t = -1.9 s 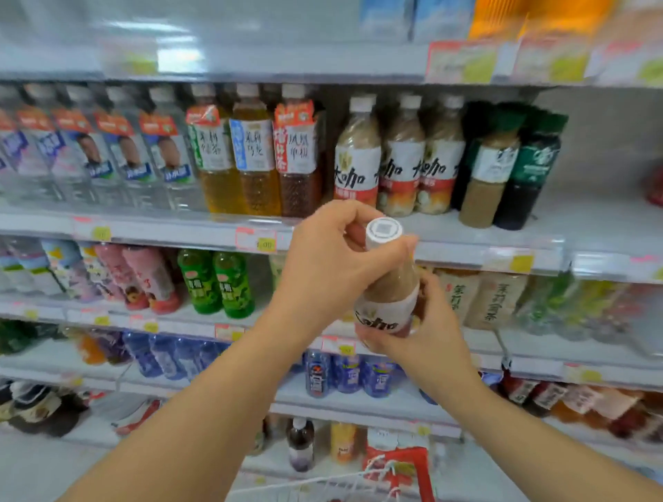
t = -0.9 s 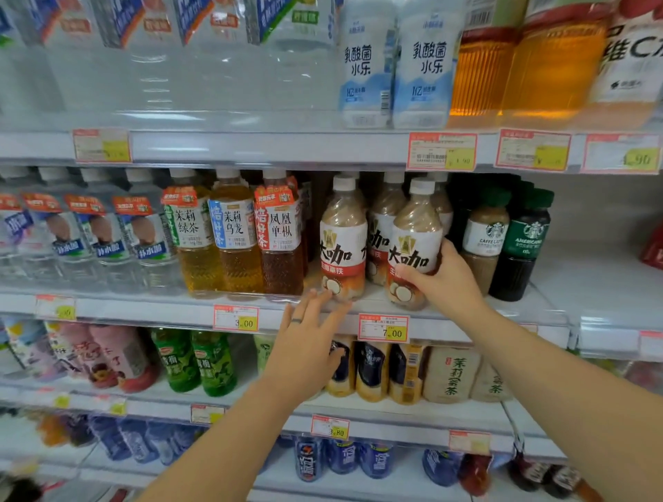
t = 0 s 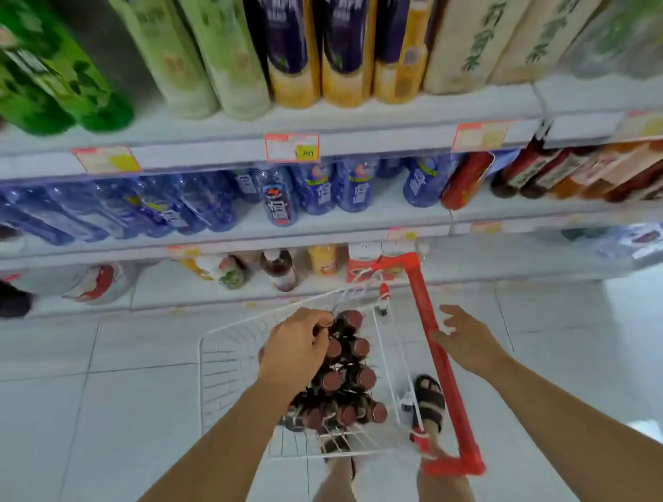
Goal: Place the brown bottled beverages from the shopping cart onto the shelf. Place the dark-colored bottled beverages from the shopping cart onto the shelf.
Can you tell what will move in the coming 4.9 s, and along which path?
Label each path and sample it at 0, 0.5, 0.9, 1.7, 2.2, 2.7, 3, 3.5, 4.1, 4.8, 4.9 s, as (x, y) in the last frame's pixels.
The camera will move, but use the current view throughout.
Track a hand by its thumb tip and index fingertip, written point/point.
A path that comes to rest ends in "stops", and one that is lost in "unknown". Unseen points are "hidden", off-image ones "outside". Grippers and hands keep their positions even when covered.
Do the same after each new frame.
white wire shopping cart with red handle: (321, 383) (360, 373) (424, 352) (488, 353) stops
dark coffee bottle with brown cap: (327, 381) (327, 381) (327, 381) (495, 350) outside hidden hidden hidden hidden hidden hidden
dark coffee bottle with brown cap: hidden (305, 376) (358, 370) (452, 361) (598, 314) hidden hidden hidden hidden outside outside
left hand: (323, 325)/(334, 314) (354, 337)/(350, 317) (401, 360)/(396, 332) (453, 363)/(464, 326) (621, 305)/(603, 275) unknown
right hand: (428, 332)/(436, 308) (442, 335)/(445, 317) (533, 320)/(534, 304) (488, 357)/(484, 340) outside unknown

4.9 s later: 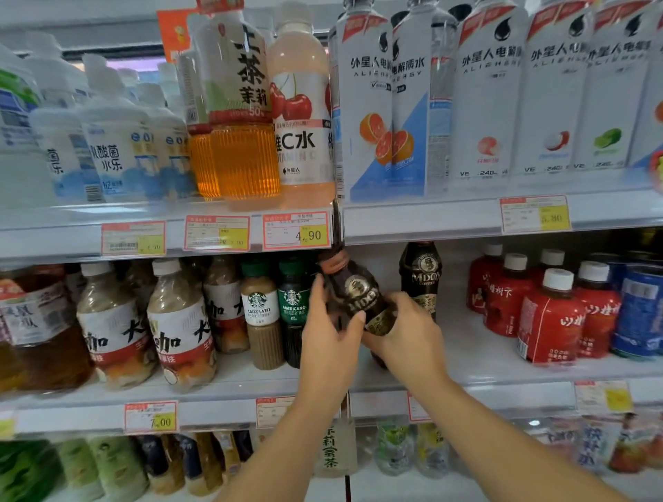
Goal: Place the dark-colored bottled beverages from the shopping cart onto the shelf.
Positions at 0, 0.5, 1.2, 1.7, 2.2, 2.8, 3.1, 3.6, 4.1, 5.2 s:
dark coffee bottle with brown cap: (420, 282) (420, 282) (399, 280) (384, 272) stops
dark coffee bottle with brown cap: (357, 295) (385, 304) (365, 283) (356, 274) (354, 268) stops
left hand: (362, 313)/(324, 267) (387, 314)/(376, 283) (384, 333)/(379, 301) (377, 310)/(367, 282) (376, 308)/(362, 282) (377, 325)/(382, 303) outside outside outside outside/(271, 467)
right hand: (356, 323)/(380, 299) (427, 323)/(437, 294) (400, 328)/(397, 305) (389, 308)/(384, 290) (390, 305)/(386, 279) (397, 343)/(389, 329) outside outside outside (409, 490)/(443, 478)

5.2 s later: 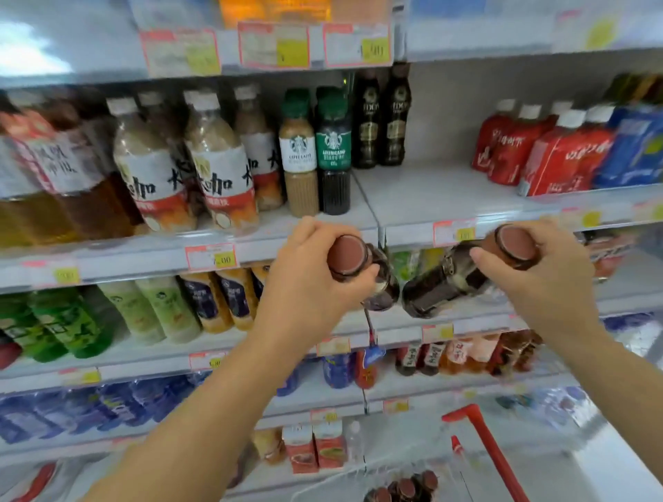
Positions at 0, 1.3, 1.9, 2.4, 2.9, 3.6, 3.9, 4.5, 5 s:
dark coffee bottle with brown cap: (461, 274) (423, 131) (462, 63) (462, 63) (462, 63) (462, 63) (462, 63) (416, 118) (402, 128)
dark coffee bottle with brown cap: (365, 271) (385, 138) (408, 136) (407, 146) (407, 145) (388, 144) (385, 142) (372, 136) (371, 126)
left hand: (379, 267)/(365, 242) (393, 129)/(374, 109) (423, 126)/(406, 103) (391, 183)/(371, 159) (401, 178)/(387, 162) (388, 181)/(389, 167) (391, 187)/(396, 168) (383, 173)/(381, 151) (386, 250)/(395, 247)
right hand: (467, 250)/(492, 241) (404, 141)/(417, 121) (395, 195)/(392, 141) (397, 156)/(392, 144) (398, 165)/(400, 143) (392, 173)/(393, 149) (415, 179)/(411, 158) (398, 186)/(389, 160) (411, 248)/(402, 249)

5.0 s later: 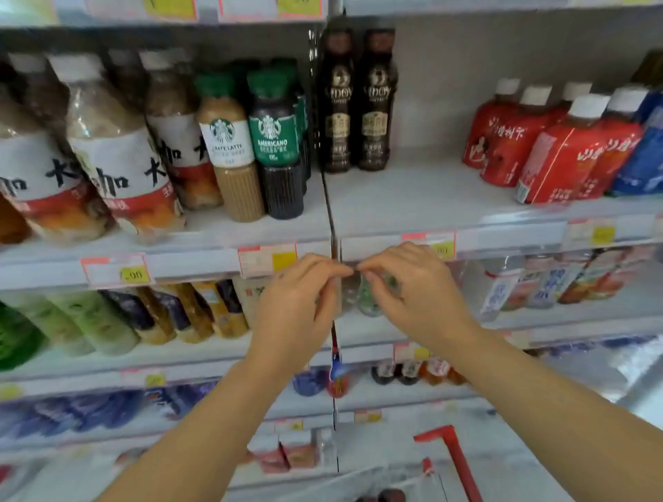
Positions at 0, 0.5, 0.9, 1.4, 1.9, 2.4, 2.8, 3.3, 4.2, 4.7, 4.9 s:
dark coffee bottle with brown cap: hidden outside outside outside outside outside (267, 378) (264, 218) (263, 199) (258, 197) (257, 191)
dark coffee bottle with brown cap: hidden outside outside outside outside outside (347, 371) (435, 145) (407, 128) (359, 139) (362, 139)
left hand: (333, 274)/(348, 268) outside outside outside outside outside (301, 415)/(276, 366) (322, 274)/(286, 211) (307, 248)/(272, 200) (301, 245)/(268, 198) (299, 241)/(267, 193)
right hand: (368, 271)/(359, 269) outside outside outside outside outside/(334, 494) (349, 338)/(362, 311) (457, 74)/(511, 19) (466, 29)/(474, 35) (326, 106)/(363, 71) (336, 186)/(359, 153)

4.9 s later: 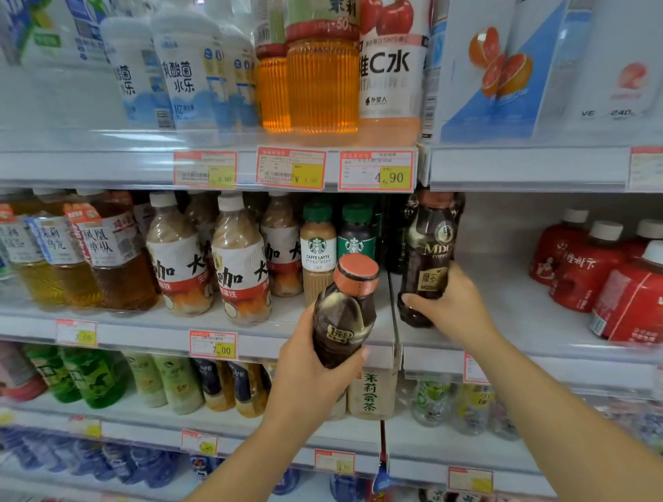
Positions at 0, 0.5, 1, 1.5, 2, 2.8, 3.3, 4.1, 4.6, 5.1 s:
dark coffee bottle with brown cap: (344, 314) (351, 311) (468, 289) (520, 264) (487, 259) (448, 245) (453, 240) stops
dark coffee bottle with brown cap: (429, 259) (416, 241) stops
left hand: (369, 353)/(349, 309) (379, 351)/(357, 307) (512, 336)/(484, 285) (423, 351)/(426, 311) (408, 343)/(423, 309) (410, 346)/(425, 310) (379, 445)/(396, 436) outside outside outside
right hand: (403, 297)/(426, 269) (395, 270)/(425, 245) (445, 384)/(456, 321) (487, 311)/(499, 273) (452, 295)/(496, 275) (434, 267)/(454, 246) (444, 422)/(437, 412) outside outside outside

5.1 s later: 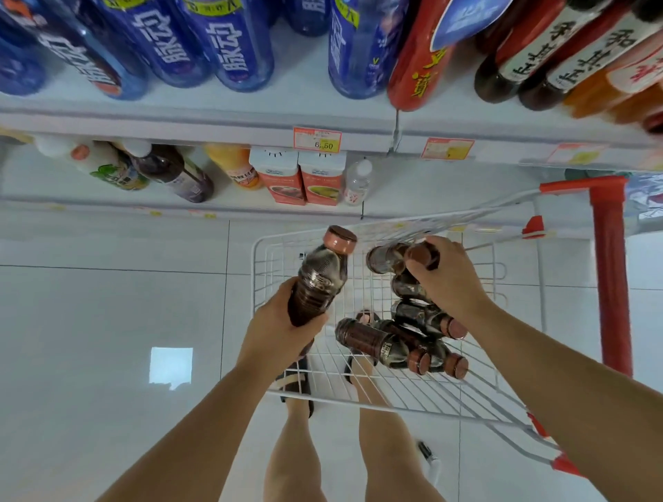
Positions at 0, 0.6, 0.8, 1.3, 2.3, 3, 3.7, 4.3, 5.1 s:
dark coffee bottle with brown cap: (319, 282) (289, 282) hidden hidden hidden hidden hidden hidden hidden
dark coffee bottle with brown cap: (399, 258) (420, 260) (623, 134) hidden hidden hidden hidden hidden hidden
left hand: (325, 314)/(312, 282) (316, 315)/(283, 252) (312, 307)/(229, 116) unknown
right hand: (409, 258)/(424, 238) (446, 249)/(455, 230) unknown

